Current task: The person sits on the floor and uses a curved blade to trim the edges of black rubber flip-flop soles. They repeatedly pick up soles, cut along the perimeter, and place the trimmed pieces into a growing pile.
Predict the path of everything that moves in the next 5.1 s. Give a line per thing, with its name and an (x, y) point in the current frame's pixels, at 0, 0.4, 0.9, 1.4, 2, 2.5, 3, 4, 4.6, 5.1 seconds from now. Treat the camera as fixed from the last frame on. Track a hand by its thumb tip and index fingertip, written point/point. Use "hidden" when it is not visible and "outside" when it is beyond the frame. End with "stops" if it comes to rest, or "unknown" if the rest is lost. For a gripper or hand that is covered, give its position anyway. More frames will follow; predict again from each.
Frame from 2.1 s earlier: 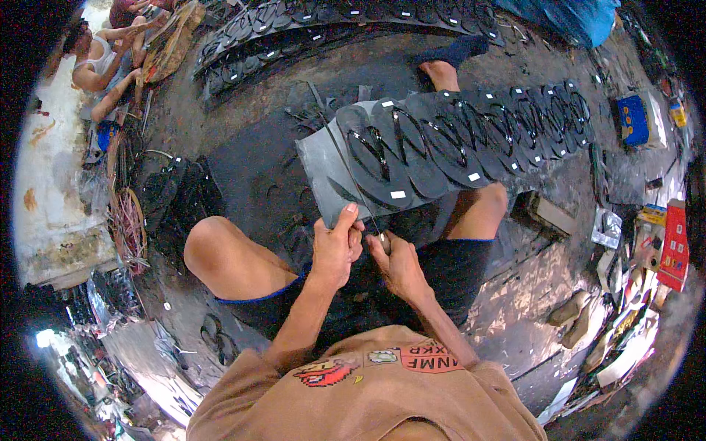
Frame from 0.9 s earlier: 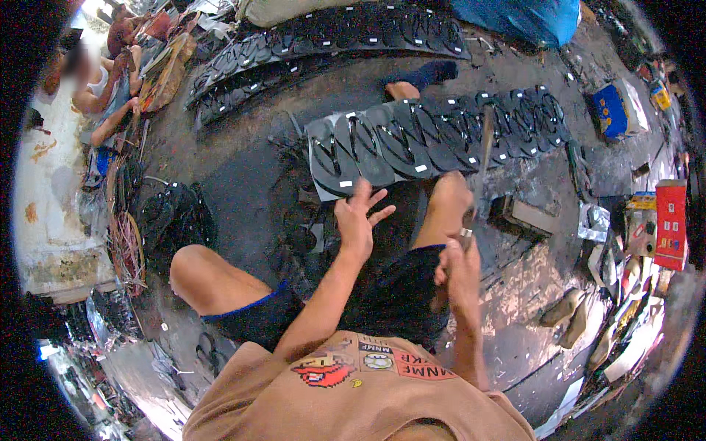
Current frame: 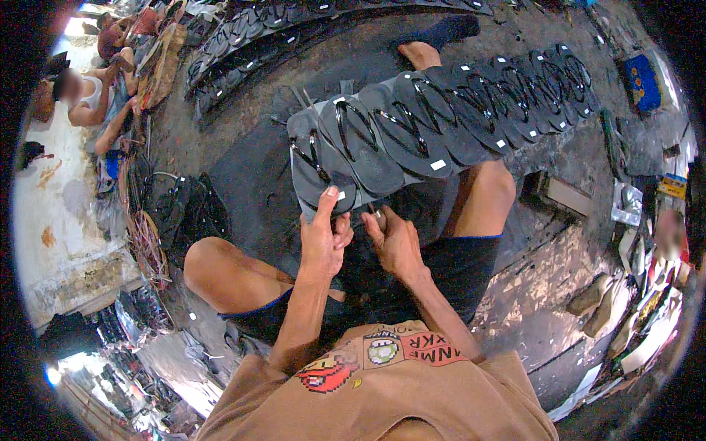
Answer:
long knife with wooden handle: (367, 202) (336, 138) (300, 66) (242, 103) (324, 266) (211, 256) (387, 278) (226, 219) (234, 175) (357, 299)
rubber sheet of black flip-flops: (447, 123) (447, 122) (458, 111) stops
black flip-flop: (318, 163) (323, 160) (281, 207) (277, 296) (267, 343) (270, 330) (213, 241) (254, 266) (280, 315) (297, 340)
left hand: (333, 190)/(338, 202) (330, 188)/(336, 205) (292, 260)/(294, 264) (246, 269)/(245, 238) (238, 296)/(263, 281) (261, 289)/(269, 268) (218, 252)/(227, 234) (276, 294)/(275, 263) (235, 277)/(239, 254) (261, 299)/(273, 289)
right hand: (366, 218)/(378, 219) (357, 200)/(358, 187) (294, 126)/(299, 138) (252, 232)/(262, 202) (382, 309)/(396, 299) (262, 241)/(277, 229) (387, 281)/(381, 265) (290, 246)/(307, 234) (283, 275)/(286, 244) (411, 341)/(418, 333)

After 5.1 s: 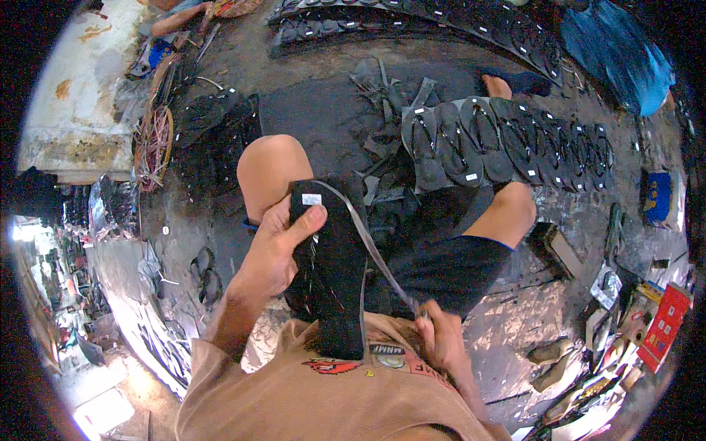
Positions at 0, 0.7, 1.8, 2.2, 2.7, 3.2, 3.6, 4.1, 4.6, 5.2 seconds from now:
long knife with wooden handle: (377, 259) hidden (349, 186) (515, 149) (528, 198) (416, 173) (410, 168) (384, 86) (388, 91) (401, 104)
rubber sheet of black flip-flops: (513, 143) (513, 143) (513, 143) (513, 143) (516, 140) (492, 133) (489, 133) (492, 134) (509, 140) (509, 140)
black flip-flop: (333, 265) (324, 209) (322, 190) (198, 103) hidden hidden hidden hidden hidden hidden
black flip-flop: hidden hidden hidden hidden (414, 133) (388, 124) (388, 128) (388, 132) (385, 159) (324, 239)
left hand: (317, 206)/(326, 205) (295, 183)/(282, 151) (363, 249)/(350, 205) (200, 128)/(218, 111) (423, 146)/(415, 152) (396, 124)/(392, 142) (400, 137)/(395, 147) (395, 136)/(397, 150) (386, 159)/(384, 169) (315, 173)/(321, 158)
right hand: (417, 314)/(419, 312) (361, 143)/(358, 142) (408, 240)/(411, 239) (495, 234)/(470, 234) (485, 242)/(481, 241) (419, 217)/(419, 230) (411, 191)/(413, 209) (405, 169)/(412, 157) (396, 138)/(391, 147) (415, 217)/(404, 205)

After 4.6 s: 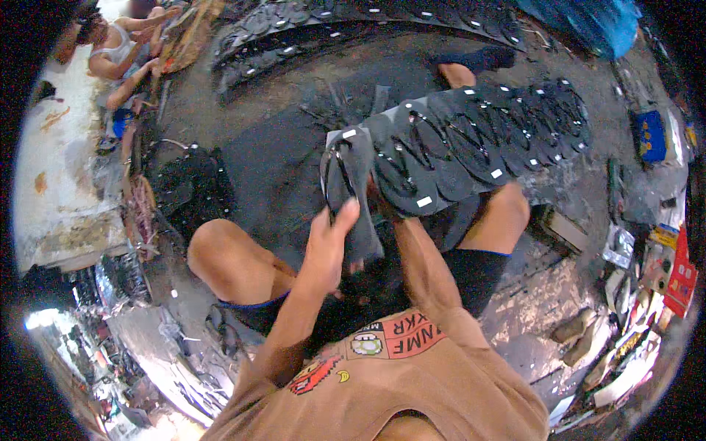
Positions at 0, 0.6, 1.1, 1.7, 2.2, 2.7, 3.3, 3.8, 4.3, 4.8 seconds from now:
long knife with wooden handle: (340, 118) (339, 154) (344, 273) (457, 108) (391, 255) (309, 215) (291, 222) (315, 222) (344, 223) (302, 259)
black flip-flop: (351, 198) (308, 296) (316, 320) (212, 113) (305, 205) (304, 242) (294, 258) (292, 261) (308, 325) (304, 325)
left hand: (351, 200)/(354, 207) (271, 256)/(276, 231) (294, 283)/(296, 267) (231, 218)/(228, 201) (321, 238)/(320, 225) (343, 291)/(324, 252) (315, 301)/(308, 276) (322, 310)/(300, 286) (271, 270)/(300, 260) (290, 283)/(293, 259)
right hand: (365, 160)/(363, 170) (384, 272)/(374, 256) (399, 320)/(408, 316) (449, 190)/(429, 192) (425, 319)/(432, 311) (371, 277)/(376, 261) (344, 268)/(353, 263) (293, 148)/(295, 155) (397, 309)/(394, 292) (369, 277)/(387, 272)

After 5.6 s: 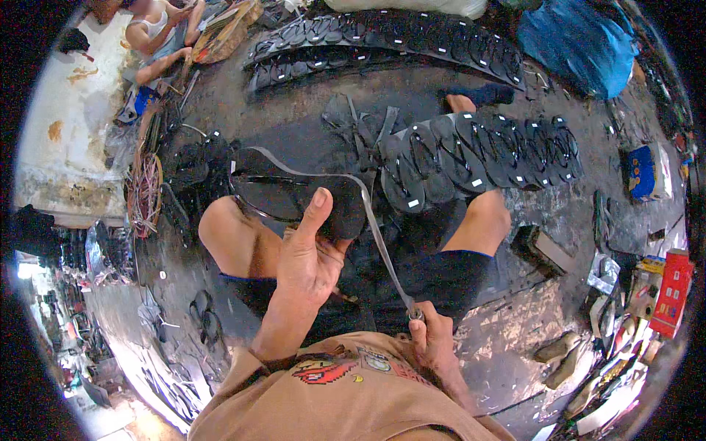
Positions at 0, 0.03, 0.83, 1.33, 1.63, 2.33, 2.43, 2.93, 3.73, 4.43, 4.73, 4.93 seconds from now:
long knife with wooden handle: (384, 254) (385, 256) (542, 249) (492, 219) (393, 221) (358, 151) (358, 151) (355, 158) (401, 241) (303, 207) (258, 190) (285, 199)
rubber sheet of black flip-flops: (483, 154) (483, 154) (483, 154) (454, 145) (452, 148) (452, 146) (458, 148) (470, 149) stops
black flip-flop: (296, 196) (297, 200) (175, 165) hidden hidden hidden hidden hidden hidden hidden hidden hidden
black flip-flop: hidden hidden hidden (365, 150) (360, 152) (362, 157) (366, 157) (309, 186) (304, 252) (297, 274) (294, 269) (330, 275)
left hand: (316, 198)/(319, 188) (319, 203)/(321, 191) (284, 155)/(286, 156) (385, 161)/(359, 162) (370, 163)/(358, 167) (370, 171)/(359, 167) (371, 171)/(362, 168) (298, 248)/(293, 221) (278, 176)/(290, 187) (310, 225)/(309, 217) (306, 214)/(307, 204) (342, 227)/(350, 204)
right hand: (413, 309)/(413, 305) (415, 311)/(416, 307) (544, 252)/(520, 249) (464, 254)/(465, 246) (393, 250)/(398, 258) (379, 208)/(379, 195) (374, 207)/(375, 191) (339, 150)/(336, 166) (385, 259)/(387, 238) (369, 229)/(368, 223) (316, 184)/(317, 170) (327, 167)/(326, 161)

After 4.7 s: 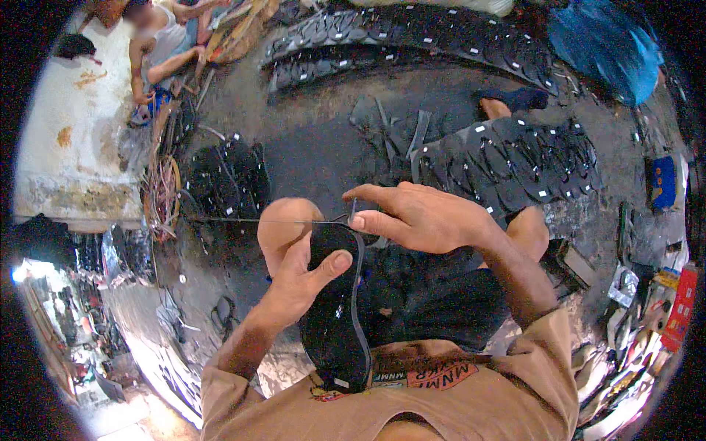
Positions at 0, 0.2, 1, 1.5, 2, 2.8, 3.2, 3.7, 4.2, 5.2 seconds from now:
long knife with wooden handle: (292, 222) (323, 230) (417, 255) (411, 249) (358, 233) (397, 129) (366, 272) (397, 141) (379, 260) (396, 177)
black flip-flop: (334, 306) (374, 318) (341, 213) (345, 240) (334, 239) (351, 247) (333, 244) (338, 245) (332, 325) (257, 152)
left hand: (348, 252)/(346, 234) (391, 274)/(395, 240) (372, 219)/(370, 206) (372, 270)/(362, 251) (334, 255)/(344, 253) (371, 281)/(362, 262) (325, 252)/(341, 252) (347, 273)/(345, 258) (306, 257)/(322, 254) (263, 238)/(255, 221)
right hand: (359, 220)/(356, 197) (367, 193)/(363, 182) (442, 312)/(445, 302) (413, 255)/(411, 258) (394, 279)/(403, 275) (375, 197)/(371, 191) (406, 321)/(408, 317) (399, 168)/(393, 183) (424, 322)/(417, 308) (415, 202)/(411, 210)

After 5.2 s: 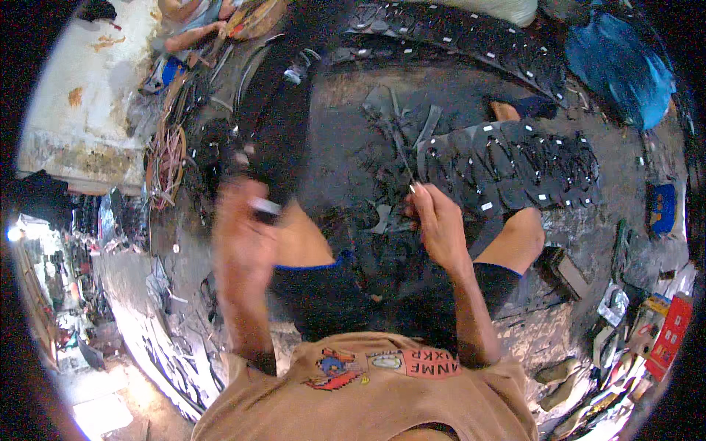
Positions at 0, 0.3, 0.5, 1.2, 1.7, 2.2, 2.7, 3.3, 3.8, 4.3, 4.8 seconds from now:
long knife with wooden handle: (404, 160) (420, 239) (416, 272) (340, 206) (558, 251) (484, 230) (434, 194) (402, 116) (410, 116) (428, 116) (387, 294)
rubber sheet of black flip-flops: (510, 168) (510, 168) (510, 168) (510, 168) (510, 168) (504, 163) (500, 160) (495, 158) (510, 167) stops
black flip-flop: (276, 116) (346, 199) (346, 209) (339, 233) hidden hidden hidden hidden hidden hidden hidden
black flip-flop: hidden hidden hidden hidden hidden (418, 149) (411, 152) (406, 160) (404, 177) (369, 244) (342, 296)
left hand: (269, 198)/(264, 181) (359, 219)/(348, 198) (363, 234)/(347, 211) (364, 287)/(357, 255) (350, 150)/(344, 140) (431, 162)/(415, 171) (419, 155)/(412, 167) (416, 162)/(415, 175) (405, 182)/(402, 193) (350, 189)/(354, 182) (342, 241)/(347, 237)
right hand: (419, 184)/(414, 194) (449, 308)/(444, 304) (444, 330)/(447, 327) (396, 244)/(404, 249) (528, 276)/(502, 277) (465, 256)/(463, 250) (437, 231)/(437, 252) (418, 200)/(427, 189) (409, 167)/(412, 178) (407, 207)/(407, 188) (421, 352)/(425, 344)

